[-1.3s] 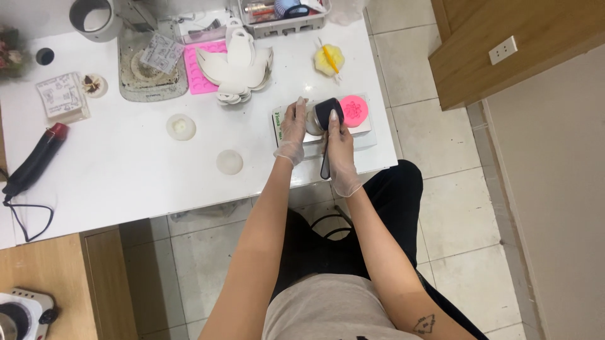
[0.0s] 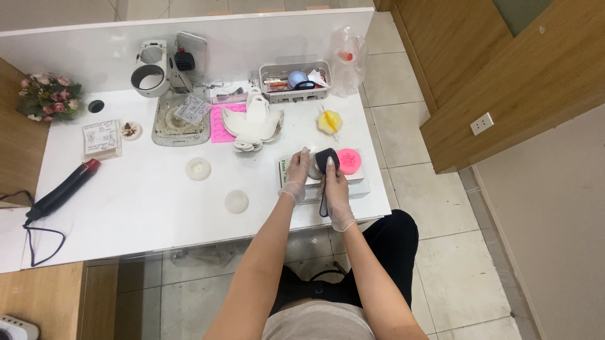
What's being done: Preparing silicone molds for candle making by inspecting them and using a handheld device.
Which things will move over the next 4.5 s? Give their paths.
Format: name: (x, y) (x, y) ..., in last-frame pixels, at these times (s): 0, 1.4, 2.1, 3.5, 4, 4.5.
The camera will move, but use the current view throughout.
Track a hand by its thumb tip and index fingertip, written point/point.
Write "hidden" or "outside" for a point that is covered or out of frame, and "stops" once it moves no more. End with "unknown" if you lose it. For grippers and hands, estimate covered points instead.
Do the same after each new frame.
black handheld device with round head: (326, 166) (326, 167) (328, 165) (336, 165) (339, 165) (345, 165)
right hand: (331, 161)/(322, 172) (330, 160)/(322, 171) (331, 157)/(323, 170) (341, 159)/(332, 173) (351, 156)/(337, 176) (358, 158)/(345, 178)

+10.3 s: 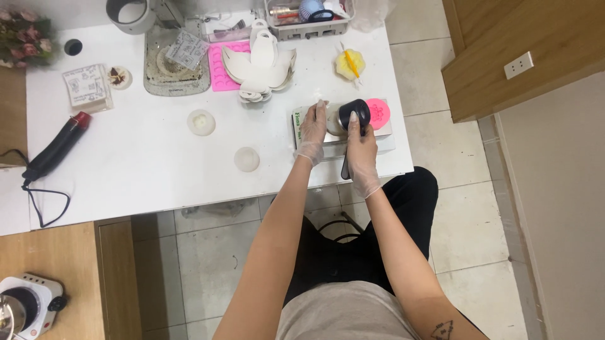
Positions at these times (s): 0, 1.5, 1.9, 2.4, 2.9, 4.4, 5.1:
black handheld device with round head: (354, 121) (384, 124) (363, 123) (358, 122) stops
left hand: (321, 102)/(326, 103) (352, 129)/(325, 108) (331, 99)/(313, 106) (327, 97)/(322, 102) stops
right hand: (354, 115)/(356, 121) (399, 119)/(378, 137) (377, 115)/(359, 137) (371, 114)/(353, 136) (369, 115)/(352, 136) (365, 116)/(350, 136) (363, 118)/(354, 122)

